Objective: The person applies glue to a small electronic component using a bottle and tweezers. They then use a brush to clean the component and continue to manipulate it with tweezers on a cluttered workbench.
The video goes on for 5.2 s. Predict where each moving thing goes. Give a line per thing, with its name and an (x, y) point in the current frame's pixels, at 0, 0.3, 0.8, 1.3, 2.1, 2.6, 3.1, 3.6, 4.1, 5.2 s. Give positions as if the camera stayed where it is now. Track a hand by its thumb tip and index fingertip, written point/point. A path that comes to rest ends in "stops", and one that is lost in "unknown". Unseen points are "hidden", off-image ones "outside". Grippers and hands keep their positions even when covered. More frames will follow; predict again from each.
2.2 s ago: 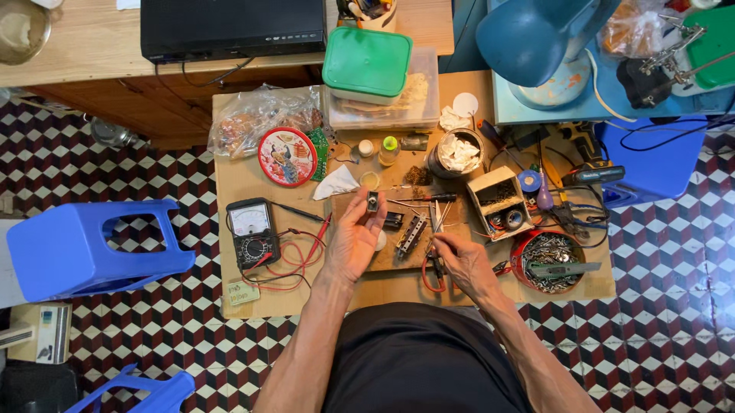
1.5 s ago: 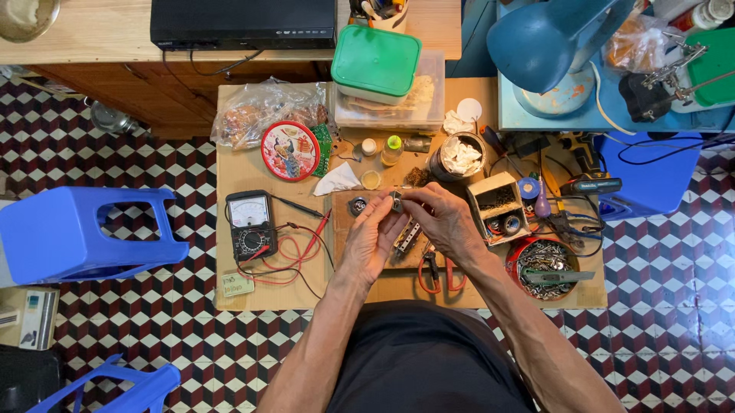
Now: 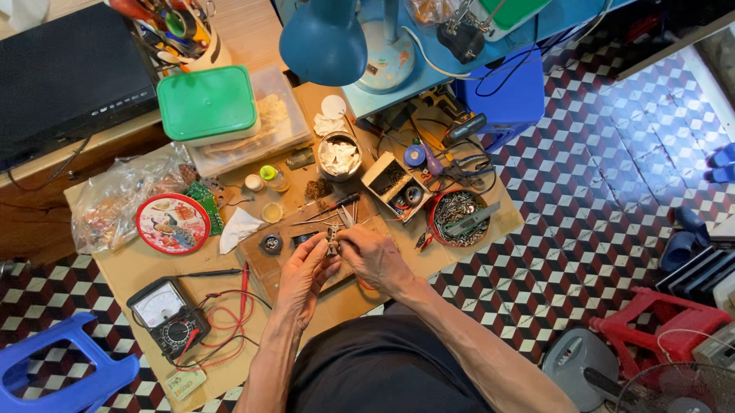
small metal electronic component: (332, 240) (340, 225) (337, 211) (306, 231) (235, 247) (219, 203) (219, 206) (220, 220) (237, 221) (242, 248)
silver-gray utility knife: (472, 220) (472, 220) (487, 220) (448, 195) (269, 145) (244, 125) stops
long black-handled tool: hidden hidden (167, 15) (167, 15) (167, 15) (167, 15) (170, 17) (177, 30) (170, 15) (170, 34)
left hand: (321, 245)/(325, 237) (326, 222)/(329, 214) (321, 215)/(324, 205) (288, 232)/(293, 220) (218, 254)/(227, 239) (202, 204)/(220, 193) (200, 210)/(217, 200) (204, 220)/(220, 210) (220, 222)/(234, 212) (226, 249)/(237, 239)
right hand: (346, 245)/(341, 236) (459, 224)/(456, 237) (483, 209)/(489, 222) (433, 220)/(442, 214) (280, 131)/(294, 127) (237, 44)/(241, 48) (207, 11)/(198, 9) (217, 49)/(206, 39) (192, 113)/(177, 75) (202, 58)/(202, 37)

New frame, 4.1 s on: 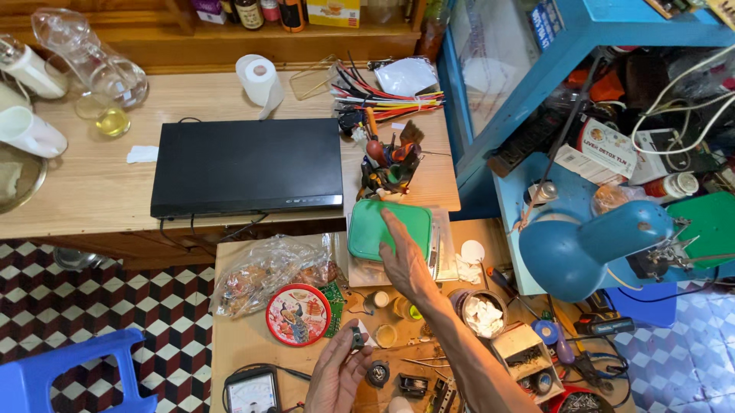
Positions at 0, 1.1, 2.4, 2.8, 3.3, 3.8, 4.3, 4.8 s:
small metal electronic component: (357, 338) (338, 357) (354, 355) (354, 357) (360, 362) (351, 370) (428, 375) (462, 313)
yellow utility knife: hidden hidden (410, 163) (411, 164) (415, 183) (393, 355) (499, 407) (516, 357)
long black-handled tool: (407, 164) (399, 179) (365, 173) stops
left hand: (345, 336)/(353, 324) (326, 356)/(332, 343) (342, 351)/(350, 342) (342, 355)/(350, 344) (347, 361)/(354, 345) (338, 372)/(344, 351) (415, 375)/(417, 360) (454, 314)/(455, 301)
right hand: (383, 243)/(385, 208) (396, 188)/(402, 171) (393, 185)/(403, 164) (405, 179)/(402, 159) (428, 185)/(438, 179) outside/(408, 374) outside/(477, 392) (517, 347)/(498, 334)

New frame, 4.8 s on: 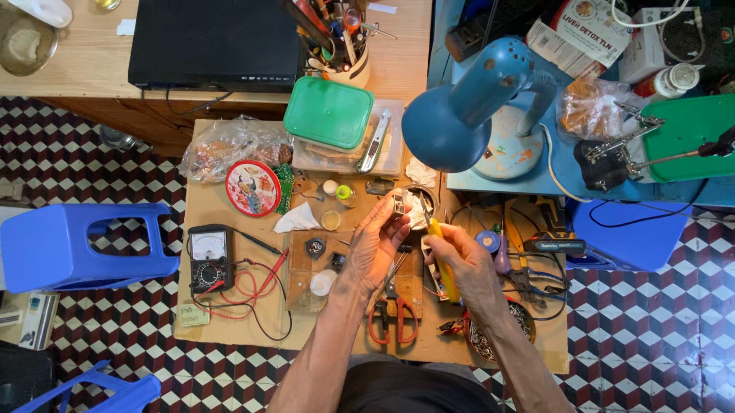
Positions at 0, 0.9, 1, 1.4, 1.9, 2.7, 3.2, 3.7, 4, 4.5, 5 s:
yellow utility knife: (440, 252) (427, 245) (428, 246) (428, 254) (426, 256) (421, 266) stops
left hand: (385, 202)/(396, 193) (387, 196)/(399, 187) (388, 196)/(401, 190) (390, 198)/(400, 183) (390, 199)/(401, 184) (389, 208)/(395, 192) (389, 209)/(392, 192) (389, 210)/(391, 193) (391, 210)/(394, 194) (392, 209)/(394, 192) (400, 212)/(401, 191)
right hand: (438, 241)/(431, 230) (423, 204)/(413, 195) (422, 205)/(412, 197) (406, 215)/(407, 191) (406, 219)/(408, 195) (407, 218)/(405, 197) (403, 218)/(400, 195) (404, 220)/(401, 195) (406, 219)/(402, 195) (407, 219)/(405, 193) (410, 222)/(410, 198)

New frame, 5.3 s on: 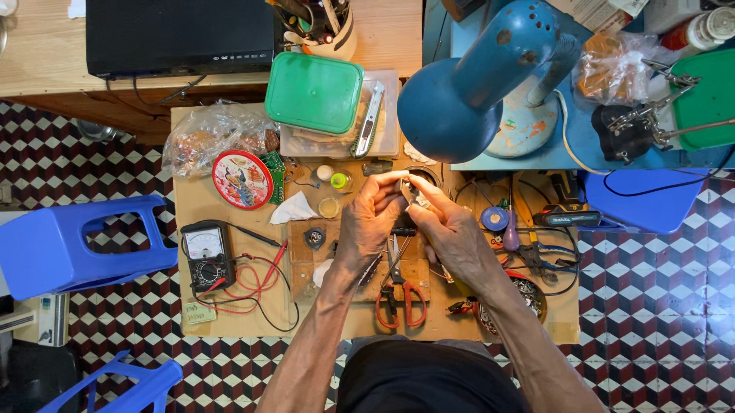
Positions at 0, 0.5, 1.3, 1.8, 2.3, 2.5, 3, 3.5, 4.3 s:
small metal electronic component: (404, 184) (405, 185) (408, 183) (414, 183) (419, 188) (398, 202) (344, 247) (328, 266) (323, 205)
red-handled scissors: (397, 290) (397, 290) (397, 290) (397, 290) (397, 290) (397, 290) (397, 290) (389, 278) (393, 359)
yellow utility knife: (435, 252) (439, 254) (441, 253) (444, 251) (455, 256) (521, 282) (507, 298) (494, 299) (494, 299)
left hand: (406, 198)/(404, 175) (409, 198)/(404, 179) (409, 196)/(404, 177) (414, 197)/(408, 182) (420, 196)/(414, 180) (404, 213)/(393, 197) (333, 253)/(335, 229) (312, 273)/(321, 251) (301, 210)/(323, 186)
right hand: (413, 210)/(412, 177) (415, 210)/(411, 182) (419, 212)/(413, 182) (424, 211)/(418, 187) (443, 210)/(432, 187) (508, 244)/(509, 227) (489, 298)/(482, 278) (383, 305)/(403, 283) (398, 354)/(428, 364)

